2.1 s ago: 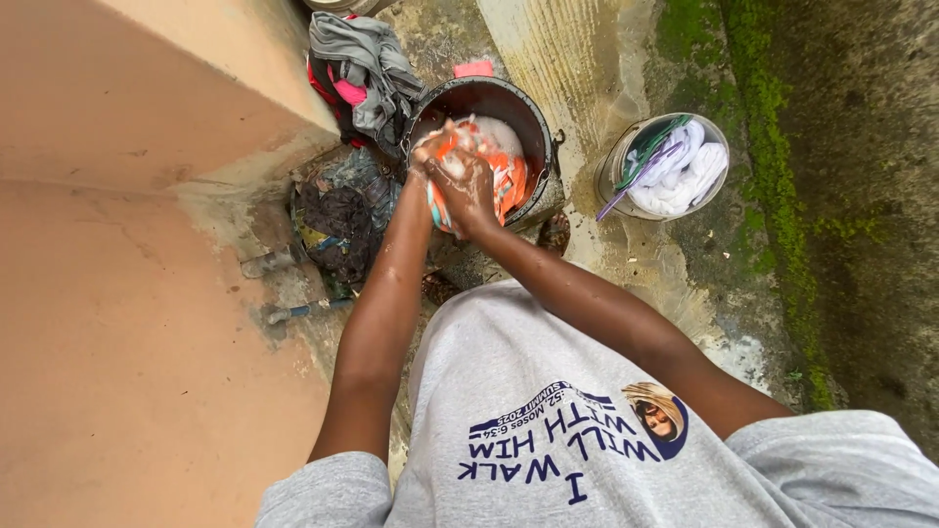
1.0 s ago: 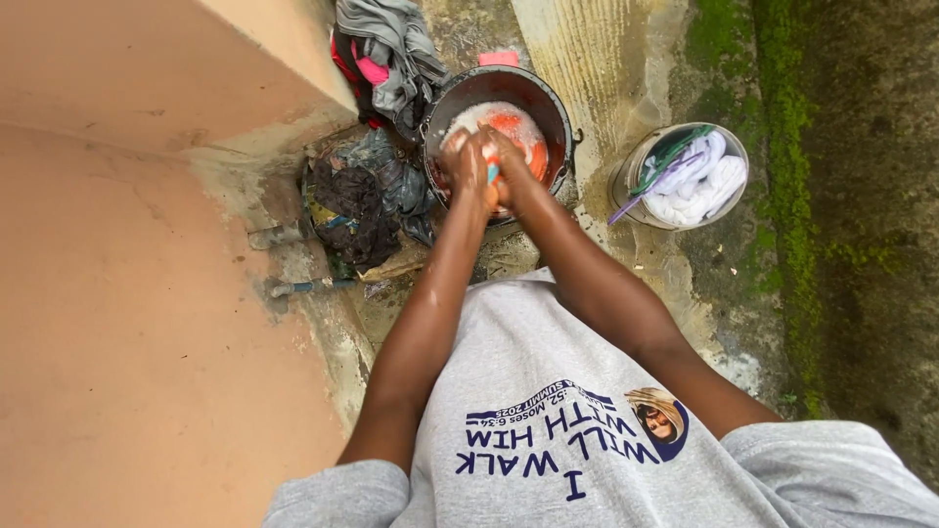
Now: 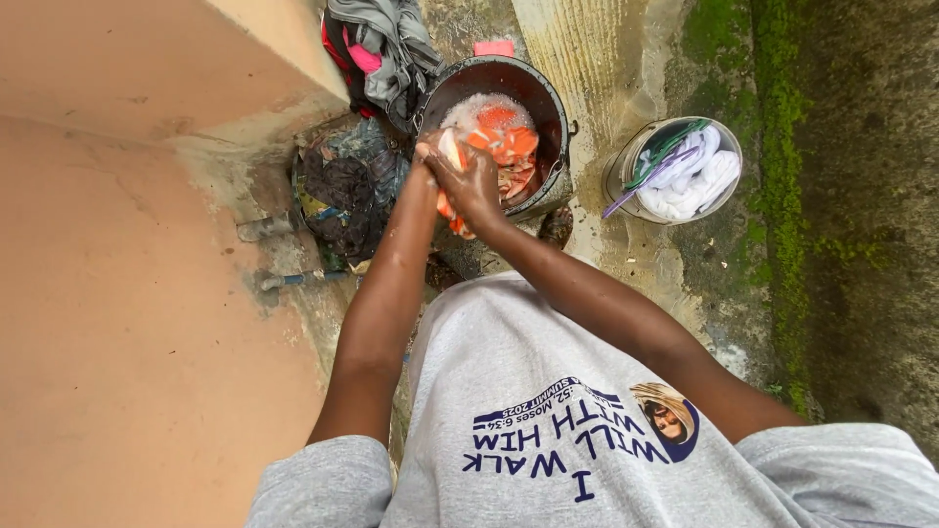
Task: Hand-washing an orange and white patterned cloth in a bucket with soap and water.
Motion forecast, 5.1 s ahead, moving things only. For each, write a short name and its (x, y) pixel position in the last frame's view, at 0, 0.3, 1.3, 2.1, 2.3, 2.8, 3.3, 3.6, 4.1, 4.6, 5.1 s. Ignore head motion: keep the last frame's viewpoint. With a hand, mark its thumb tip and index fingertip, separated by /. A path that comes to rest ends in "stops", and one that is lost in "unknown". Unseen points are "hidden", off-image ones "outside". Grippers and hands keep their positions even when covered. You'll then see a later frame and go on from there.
orange and white patterned cloth: (487, 164) (486, 151) (472, 162) (483, 147) (488, 139) (482, 148) (486, 161) (497, 167) (495, 169) (494, 171) (506, 165)
left hand: (444, 125)/(450, 134) (488, 140)/(474, 135) (463, 113)/(482, 128) (448, 102)/(480, 99) (469, 135)/(471, 134) (474, 126)/(472, 135) (466, 119)/(469, 115) (475, 142)/(456, 142) (468, 123)/(475, 128) (467, 104)/(476, 127) (484, 129)/(488, 123)
right hand: (437, 151)/(462, 152) (496, 123)/(492, 136) (454, 140)/(481, 130) (451, 163)/(496, 143) (503, 109)/(517, 125) (456, 163)/(492, 144) (479, 134)/(499, 133) (502, 138)/(492, 152) (463, 143)/(477, 154) (482, 138)/(494, 135) (513, 87)/(506, 84)

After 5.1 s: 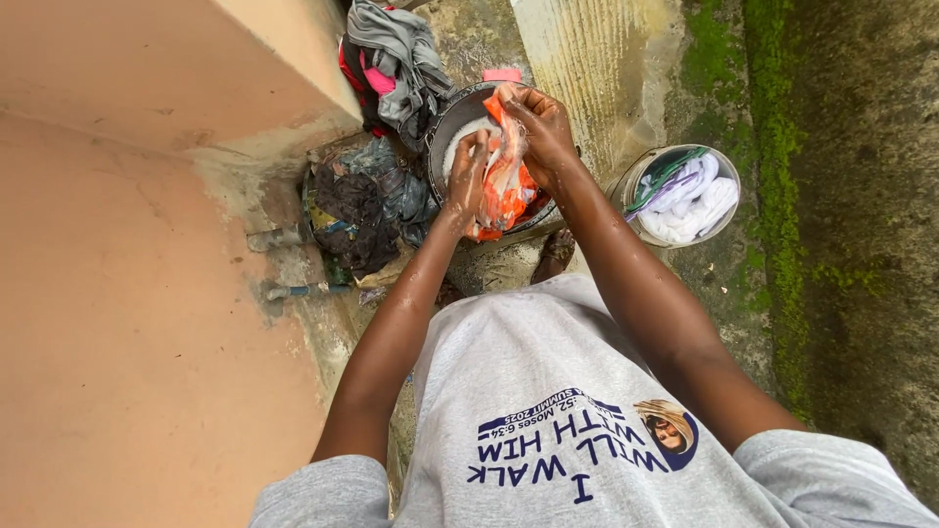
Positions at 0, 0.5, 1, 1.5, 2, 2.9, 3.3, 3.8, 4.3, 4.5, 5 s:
orange and white patterned cloth: (502, 173) (493, 163) (498, 167) (495, 167) (503, 169) (511, 162) (490, 136) (494, 175) (497, 156) (501, 157) (478, 132)
left hand: (481, 138)/(485, 134) (474, 89)/(482, 100) (507, 92)/(505, 99) (476, 90)/(468, 84) (514, 121)/(499, 101) (454, 177)/(473, 155) (452, 52)/(459, 68) (476, 117)/(491, 112) (487, 169)/(471, 155) (444, 148)/(439, 132) (430, 94)/(443, 117)
right hand: (509, 99)/(502, 97) (531, 113)/(526, 126) (505, 124)/(513, 114) (527, 116)/(537, 136) (580, 64)/(575, 75) (619, 3)/(600, 46) (488, 145)/(486, 98) (473, 123)/(488, 103) (508, 47)/(540, 51) (509, 64)/(521, 31) (472, 77)/(482, 61)

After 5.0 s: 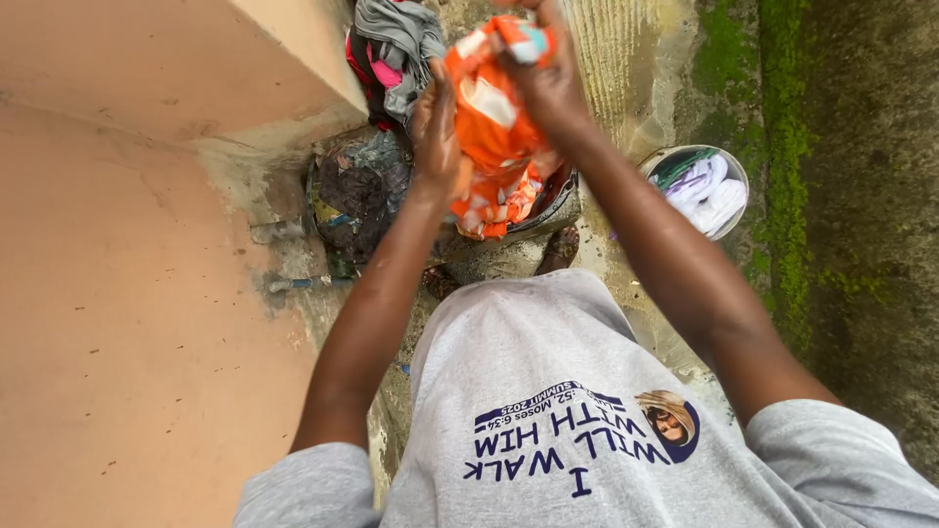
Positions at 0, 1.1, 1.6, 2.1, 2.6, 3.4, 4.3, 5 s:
orange and white patterned cloth: (496, 125) (510, 129) (510, 140) (501, 161) (523, 152) (494, 164) (522, 142) (502, 145)
left hand: (450, 85)/(461, 108) (451, 115)/(433, 97) (466, 76)/(481, 110) (467, 131)/(486, 150) (471, 161)/(469, 143) (448, 108)/(475, 126) (467, 171)/(472, 150) (472, 133)/(454, 103)
right hand: (493, 68)/(504, 53) (523, 63)/(546, 12) (498, 79)/(544, 38) (508, 124)/(507, 121) (571, 34)/(568, 28) (464, 88)/(470, 70) (550, 25)/(549, 23) (501, 99)/(505, 90)

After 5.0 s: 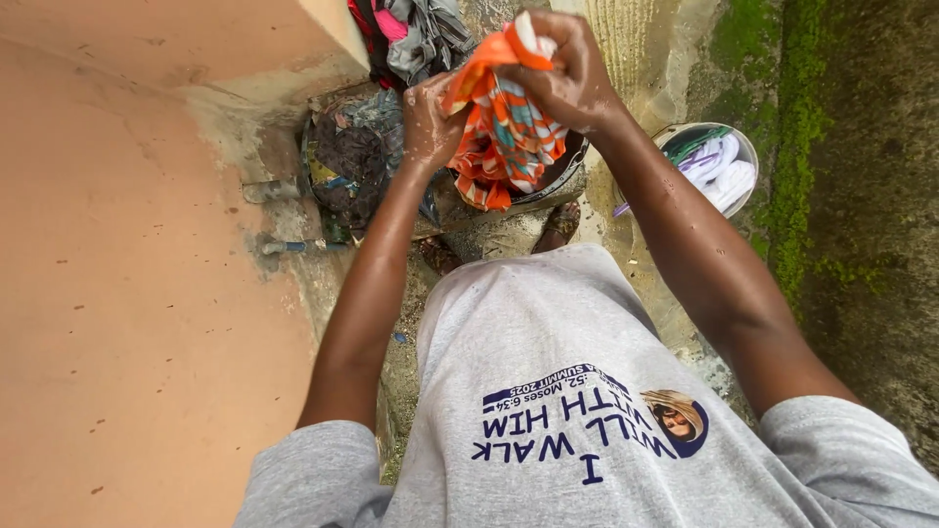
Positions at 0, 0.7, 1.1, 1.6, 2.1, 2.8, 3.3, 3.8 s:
orange and white patterned cloth: (503, 117) (496, 115) (512, 89) (506, 112) (516, 86) (538, 103) (512, 121) (519, 94)
left hand: (471, 103)/(452, 70) (491, 43)/(482, 32) (467, 87)/(462, 57) (480, 38)/(466, 7) (454, 48)/(443, 32) (528, 148)/(517, 135) (495, 68)/(492, 61) (450, 98)/(450, 82)
right hand: (504, 66)/(508, 56) (493, 73)/(497, 80) (540, 14)/(534, 1) (513, 57)/(504, 35) (581, 11)/(573, 17) outside (522, 87)/(522, 74) (563, 31)/(574, 6)

